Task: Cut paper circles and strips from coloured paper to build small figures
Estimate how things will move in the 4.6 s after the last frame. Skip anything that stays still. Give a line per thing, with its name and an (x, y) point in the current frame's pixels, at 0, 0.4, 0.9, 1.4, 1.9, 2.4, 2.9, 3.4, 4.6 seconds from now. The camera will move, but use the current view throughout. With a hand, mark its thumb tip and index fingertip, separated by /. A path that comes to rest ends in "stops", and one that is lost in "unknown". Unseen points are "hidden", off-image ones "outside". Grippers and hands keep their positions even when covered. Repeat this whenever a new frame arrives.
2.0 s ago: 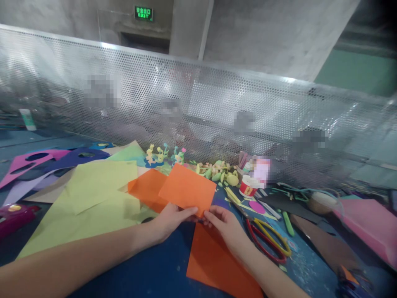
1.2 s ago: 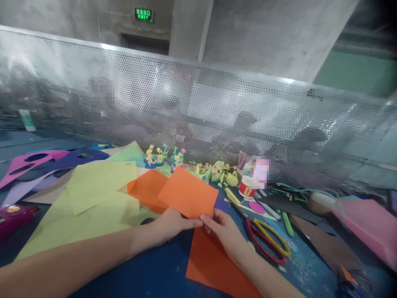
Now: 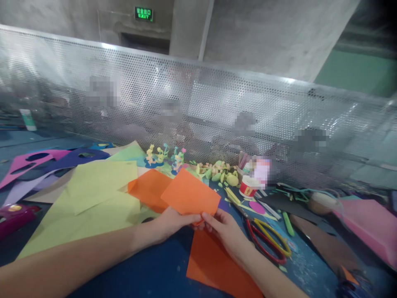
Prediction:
left hand: (203, 217)/(205, 219) (205, 221)/(206, 221) (205, 225)/(206, 219) (203, 219)/(205, 221) (205, 223)/(205, 225) (201, 214)/(204, 221) (201, 214)/(200, 220) (203, 216)/(201, 222) (199, 207)/(200, 215)
right hand: (204, 212)/(203, 219) (203, 213)/(202, 221) (204, 213)/(206, 222) (207, 210)/(206, 217) (206, 210)/(207, 220) (212, 205)/(211, 216) (210, 206)/(212, 217) (211, 206)/(212, 217) (212, 205)/(215, 214)

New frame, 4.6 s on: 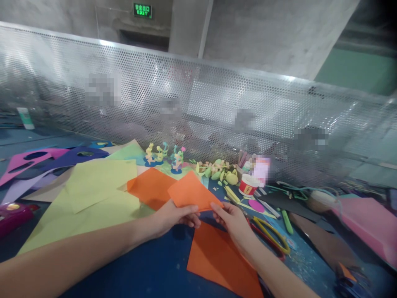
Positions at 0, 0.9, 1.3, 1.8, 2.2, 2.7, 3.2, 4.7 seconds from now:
orange paper square (rolls into a thin tube): (193, 194) (194, 193) (195, 194) (198, 195) (197, 194) (199, 188) (202, 190) (204, 197)
left hand: (198, 206)/(199, 213) (199, 212)/(201, 208) (198, 212)/(200, 210) (197, 210)/(198, 207) (199, 213)/(199, 205) (196, 206)/(196, 203) (196, 203)/(192, 206) (195, 202)/(193, 206)
right hand: (211, 204)/(215, 212) (212, 204)/(217, 214) (211, 204)/(213, 212) (209, 207)/(210, 209) (207, 211)/(207, 211) (206, 210)/(207, 210) (201, 211)/(200, 213) (195, 217)/(194, 224)

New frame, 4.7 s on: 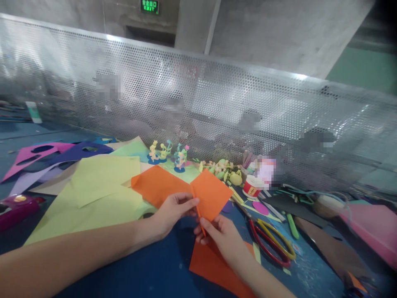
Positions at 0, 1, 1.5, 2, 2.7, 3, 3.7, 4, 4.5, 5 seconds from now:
orange paper square (rolls into a thin tube): (208, 197) (210, 200) (208, 200) (205, 199) (205, 200) (205, 202) stops
right hand: (199, 217)/(198, 224) (197, 219)/(195, 229) (195, 223)/(190, 233) (194, 223)/(199, 233) (196, 222)/(196, 230) (193, 224)/(193, 235) (196, 222)/(191, 231) (196, 221)/(191, 232) (195, 221)/(192, 232) (194, 224)/(191, 235)

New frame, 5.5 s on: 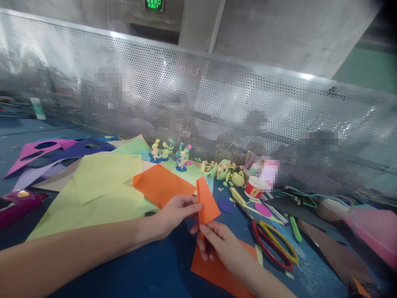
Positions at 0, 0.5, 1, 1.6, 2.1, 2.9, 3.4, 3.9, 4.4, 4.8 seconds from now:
left hand: (203, 205)/(204, 215) (201, 202)/(198, 207) (201, 204)/(198, 207) (203, 206)/(197, 210) (203, 204)/(202, 209) (204, 206)/(201, 211) (204, 209)/(199, 211) (204, 205)/(204, 215) (203, 207)/(199, 210) (204, 208)/(201, 209)
right hand: (198, 222)/(194, 234) (198, 222)/(207, 223) (200, 220)/(203, 230) (198, 221)/(202, 232) (204, 214)/(201, 227) (201, 219)/(196, 230) (198, 222)/(197, 234) (202, 217)/(196, 228) (202, 218)/(199, 228) (204, 214)/(200, 226)

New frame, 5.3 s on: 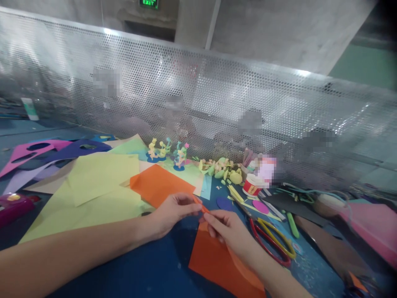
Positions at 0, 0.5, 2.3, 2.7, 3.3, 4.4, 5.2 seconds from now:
orange paper square (rolls into a thin tube): (204, 209) (214, 216) (239, 243) (238, 245) (237, 244) (238, 244) (234, 230)
dark blue hot glue gun: (357, 287) (357, 287) hidden hidden (304, 296) (325, 289) outside
left hand: (202, 208)/(202, 207) (209, 218)/(214, 217) (236, 254)/(236, 250) (236, 256)/(237, 252) (235, 256)/(236, 253) (236, 255)/(234, 253) (225, 232)/(234, 230)
right hand: (205, 212)/(201, 226) (226, 218)/(223, 228) unknown

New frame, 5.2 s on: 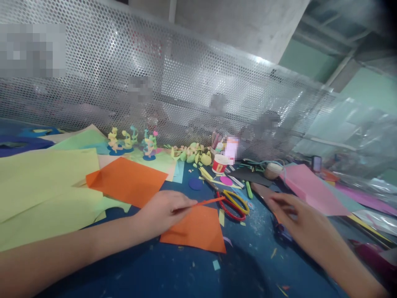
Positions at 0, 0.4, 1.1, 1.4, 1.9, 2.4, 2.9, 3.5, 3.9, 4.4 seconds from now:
orange paper square (rolls into a thin tube): (198, 204) (194, 201) (188, 203) (184, 203) (186, 203) (186, 196) (189, 196) (187, 196) (189, 193) (188, 192)
left hand: (190, 209)/(199, 205) (180, 210)/(195, 207) (181, 202)/(188, 204) (179, 202)/(185, 204) (181, 201)/(187, 203) (181, 195)/(186, 185) (180, 179)/(181, 177) (178, 187)/(177, 185) (176, 192)/(179, 191) (177, 199)/(180, 200)
right hand: (272, 208)/(268, 203) (199, 198)/(198, 207) (194, 205)/(188, 208) (191, 207)/(184, 208) (189, 202)/(187, 213) (189, 198)/(190, 207) (192, 193)/(187, 206) (192, 194)/(189, 206) (196, 192)/(194, 195) (211, 178)/(205, 181)

